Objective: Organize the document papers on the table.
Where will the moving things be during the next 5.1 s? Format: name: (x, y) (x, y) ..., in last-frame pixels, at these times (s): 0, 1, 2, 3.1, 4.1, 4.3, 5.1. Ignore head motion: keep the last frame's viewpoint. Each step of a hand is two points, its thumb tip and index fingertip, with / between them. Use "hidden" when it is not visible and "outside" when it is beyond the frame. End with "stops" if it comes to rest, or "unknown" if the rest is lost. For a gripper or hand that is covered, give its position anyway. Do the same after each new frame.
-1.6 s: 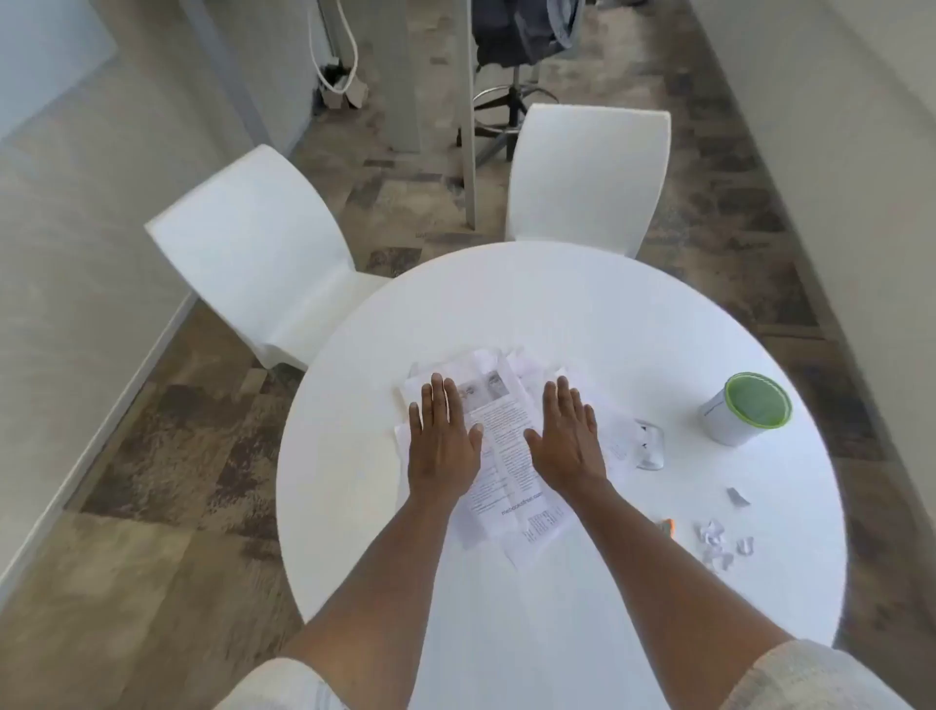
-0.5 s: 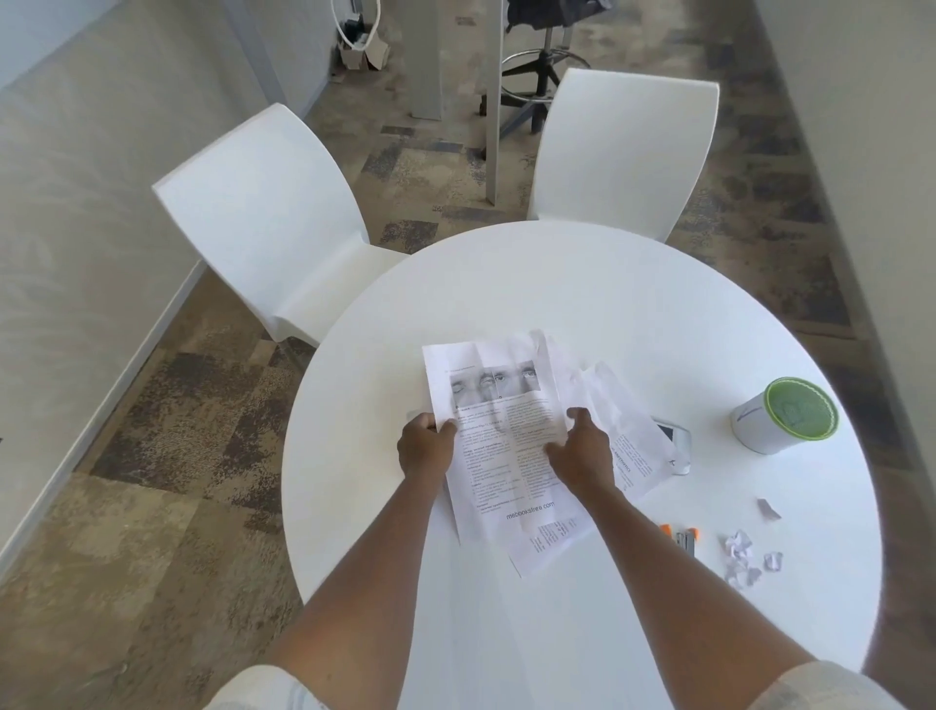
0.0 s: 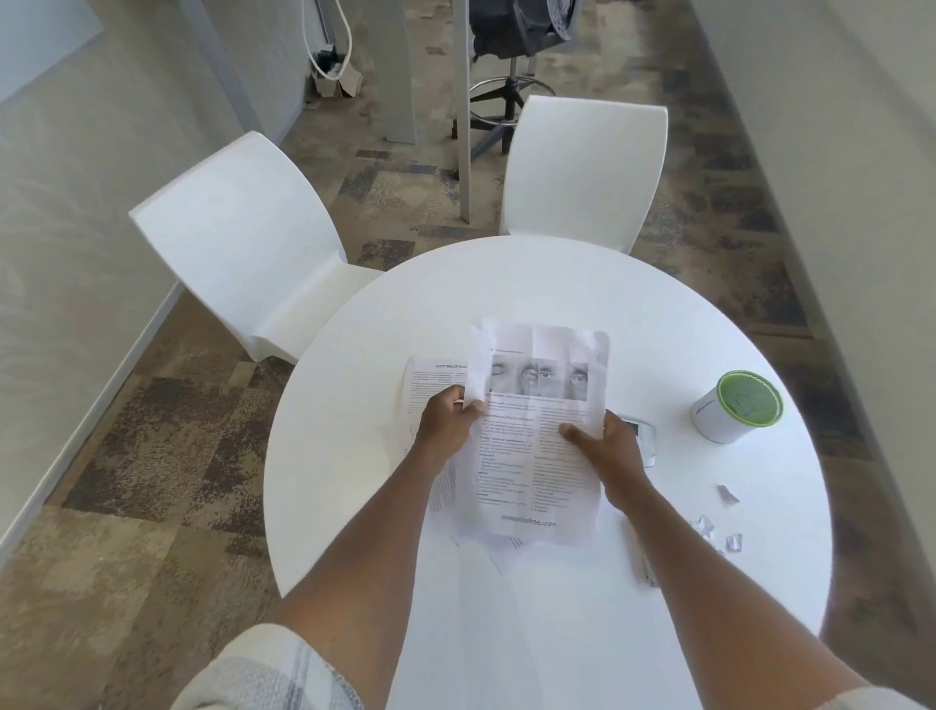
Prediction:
stack of printed papers: (535, 432) (614, 473) (549, 459) (610, 456) (558, 460) (542, 452) (531, 433)
left hand: (478, 403)/(476, 411) (485, 400)/(480, 394) (503, 408)/(509, 412) (491, 395)/(485, 385) (479, 379)/(478, 377) (476, 378)/(487, 379) (497, 400)/(499, 394)
right hand: (564, 428)/(573, 422) (645, 476)/(647, 470) (583, 451)/(601, 436) (642, 460)/(644, 455) (589, 461)/(590, 451) (575, 452)/(576, 443) (568, 431)/(558, 425)

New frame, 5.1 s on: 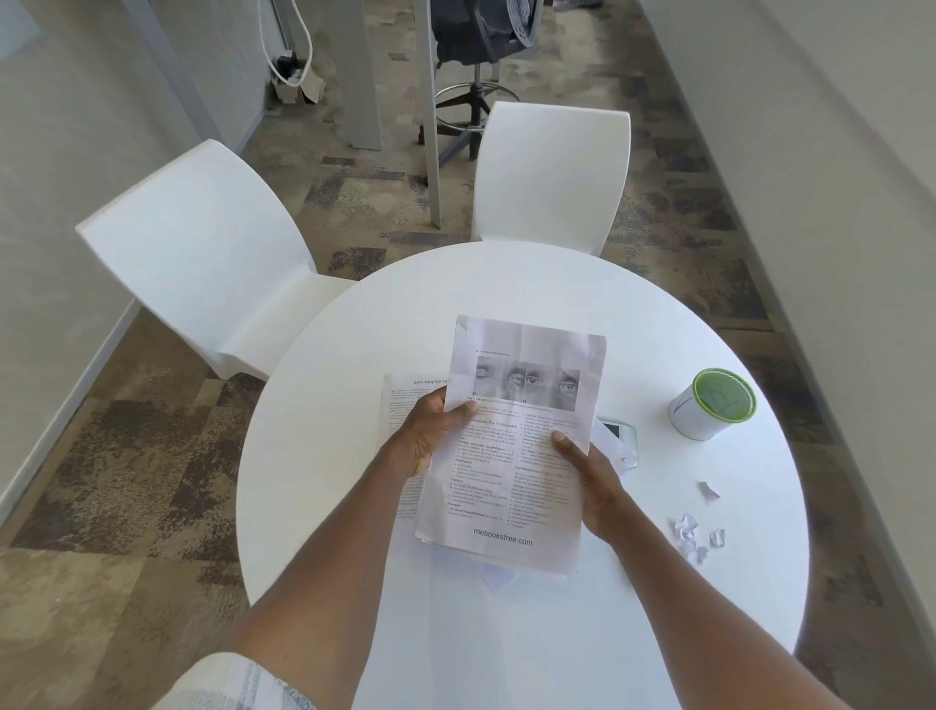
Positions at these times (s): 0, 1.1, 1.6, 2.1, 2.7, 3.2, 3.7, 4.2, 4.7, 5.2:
stack of printed papers: (515, 442) (517, 463) (559, 463) (552, 480) (491, 467) (476, 464) (468, 454) (486, 467) (539, 483) (590, 483)
left hand: (478, 410)/(480, 403) (480, 398)/(480, 394) (434, 411)/(425, 405) (428, 446)/(369, 434) (410, 430)/(421, 417) (422, 417)/(433, 418) (434, 426)/(442, 421) (462, 429)/(461, 413) (505, 391)/(501, 386) (493, 401)/(494, 403)
right hand: (551, 438)/(541, 432) (561, 448)/(558, 442) (593, 451)/(596, 445) (583, 463)/(584, 457) (520, 453)/(523, 445) (507, 446)/(511, 439) (547, 413)/(502, 420) (533, 455)/(533, 435) (578, 474)/(571, 456) (635, 479)/(634, 470)

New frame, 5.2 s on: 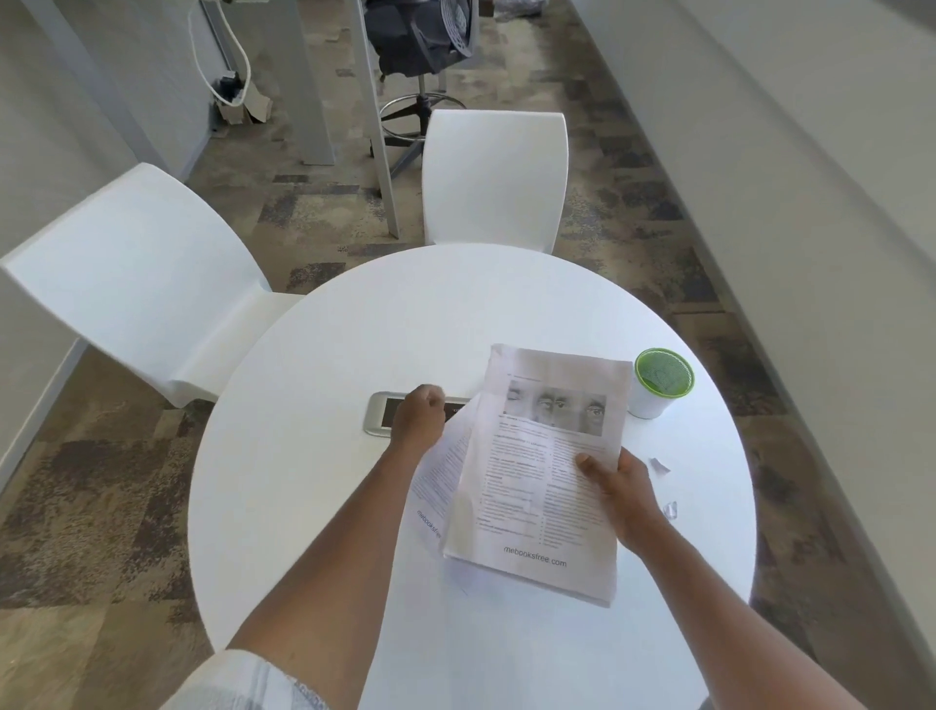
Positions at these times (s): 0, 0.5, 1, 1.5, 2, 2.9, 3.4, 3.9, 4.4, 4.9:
stack of printed papers: (541, 470) (563, 485) (538, 477) (477, 469) (453, 458) (468, 410) (468, 399) (471, 416) (469, 406) (477, 401)
left hand: (442, 399)/(444, 401) (472, 457)/(440, 419) (455, 430)/(459, 428) (416, 414)/(442, 429) (416, 435)/(426, 424) (421, 392)/(421, 382) (425, 381)/(421, 371) (429, 419)/(418, 404) (424, 418)/(414, 409) (434, 422)/(423, 413)
right hand: (583, 461)/(581, 452) (601, 481)/(597, 472) (574, 473)/(572, 467) (516, 457)/(514, 448) (487, 442)/(483, 449) (512, 419)/(511, 409) (513, 409)/(514, 406) (508, 437)/(514, 427) (509, 441)/(510, 441) (513, 443)/(514, 447)

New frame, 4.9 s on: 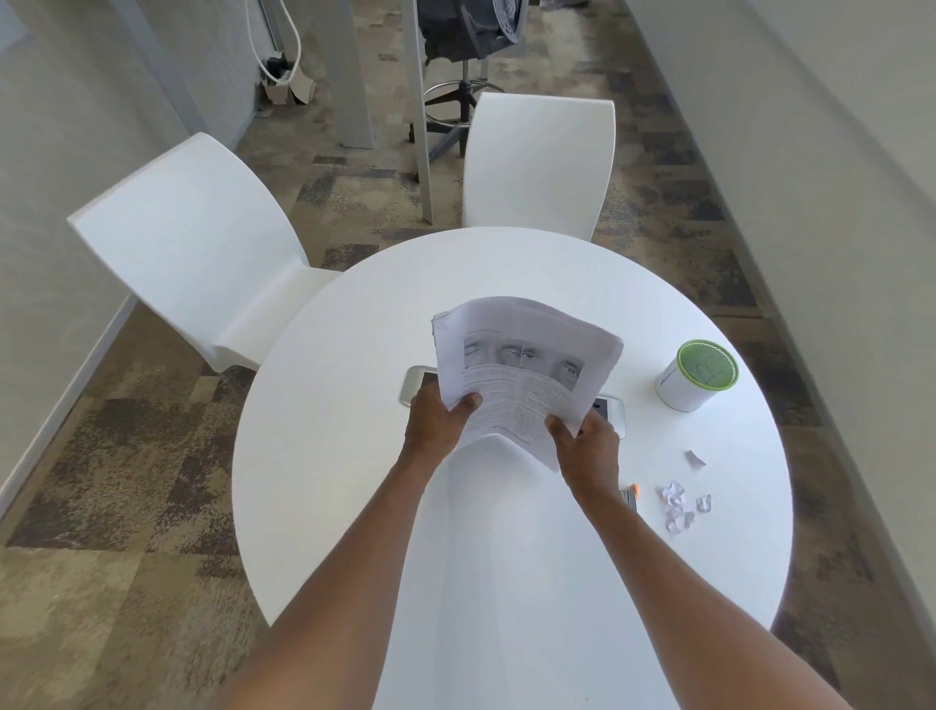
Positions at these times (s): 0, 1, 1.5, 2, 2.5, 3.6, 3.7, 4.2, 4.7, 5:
stack of printed papers: (519, 376) (490, 330) (524, 358) (519, 368) (512, 385) (504, 409) (506, 408) (530, 407) (511, 400) (529, 418)
left hand: (475, 394)/(464, 385) (493, 383)/(477, 354) (421, 360)/(419, 349) (441, 384)/(434, 367) (436, 410)/(436, 412) (431, 433)/(433, 439) (435, 425)/(434, 431) (437, 415)/(441, 421) (472, 398)/(466, 396) (490, 399)/(484, 385)
right hand: (552, 421)/(555, 424) (546, 408)/(547, 388) (575, 423)/(575, 409) (589, 416)/(592, 416) (575, 434)/(578, 450) (567, 451)/(575, 470) (571, 448)/(579, 468) (566, 486)/(566, 474) (595, 460)/(581, 448) (602, 403)/(588, 394)

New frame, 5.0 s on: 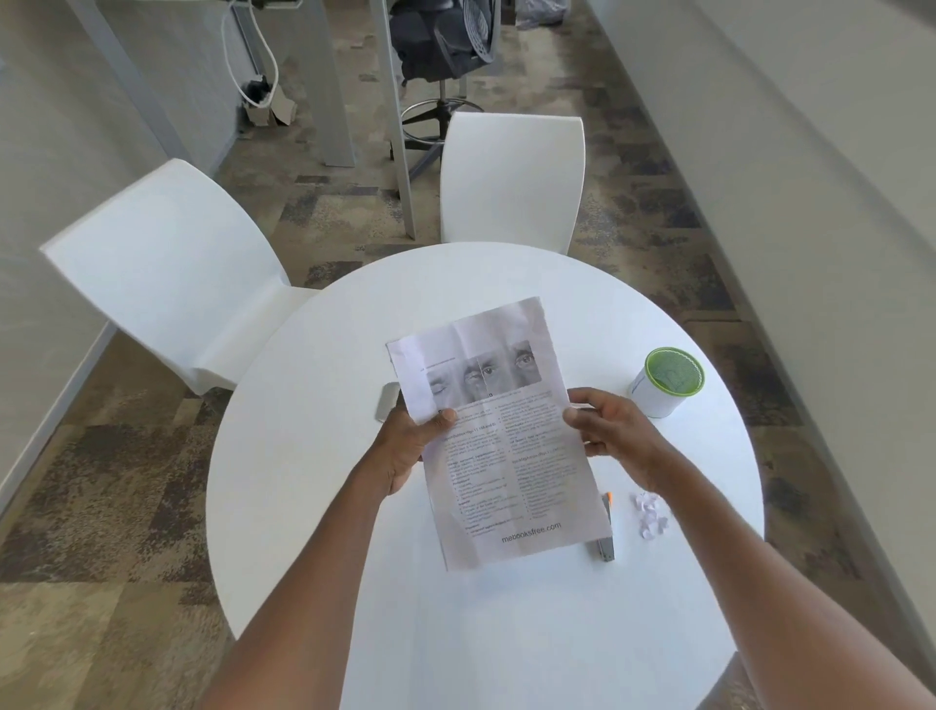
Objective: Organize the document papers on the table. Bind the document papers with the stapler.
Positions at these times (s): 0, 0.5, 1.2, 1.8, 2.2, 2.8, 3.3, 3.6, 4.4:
stack of printed papers: (497, 432) (531, 421) (578, 379) (592, 386) (590, 383) (568, 430) (568, 445) (573, 449) (581, 449)
grey and orange stapler: (605, 530) (605, 530) (605, 530) (609, 515) (557, 519) (424, 417) (441, 411) (441, 412) (451, 405)
left hand: (458, 414)/(454, 400) (494, 394)/(492, 395) (546, 530)/(555, 530) (600, 520)/(571, 503) (550, 527)/(541, 529) (420, 400)/(435, 410) (435, 367)/(456, 395) (429, 364)/(459, 402) (449, 362)/(463, 405)
right hand: (565, 414)/(554, 405) (564, 405)/(564, 401) (612, 373)/(614, 369) (631, 381)/(630, 379) (628, 376)/(627, 370) (596, 408)/(590, 403) (593, 419)/(586, 416) (596, 422)/(590, 419) (602, 424)/(595, 418)

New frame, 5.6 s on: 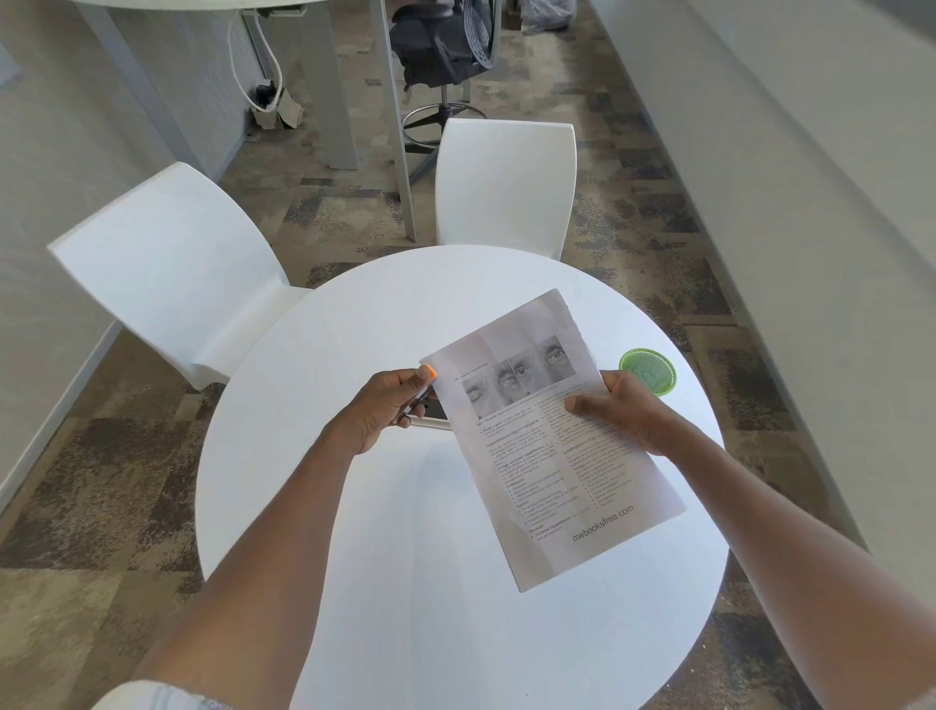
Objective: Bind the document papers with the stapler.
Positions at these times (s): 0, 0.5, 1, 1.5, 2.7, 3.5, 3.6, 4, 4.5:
stack of printed papers: (547, 436) (546, 433) (546, 430) (547, 429) (558, 436) (567, 439) (574, 439) (589, 444) (606, 452)
grey and orange stapler: (417, 392) (418, 384) (420, 379) (422, 376) (430, 372) (443, 394) (449, 410) (499, 475) (515, 489)
left hand: (433, 366)/(439, 389) (431, 362)/(438, 377) (432, 359)/(434, 377) (434, 356)/(437, 373) (449, 384)/(435, 400) (455, 405)/(456, 404) (461, 420)/(458, 421) (507, 479)/(494, 500) (523, 494)/(509, 505)
right hand: (565, 410)/(564, 403) (565, 407)/(564, 400) (565, 404)/(564, 398) (566, 402)/(564, 397) (579, 413)/(575, 406) (592, 418)/(586, 410) (595, 419)/(591, 411) (612, 424)/(606, 417) (629, 432)/(624, 425)

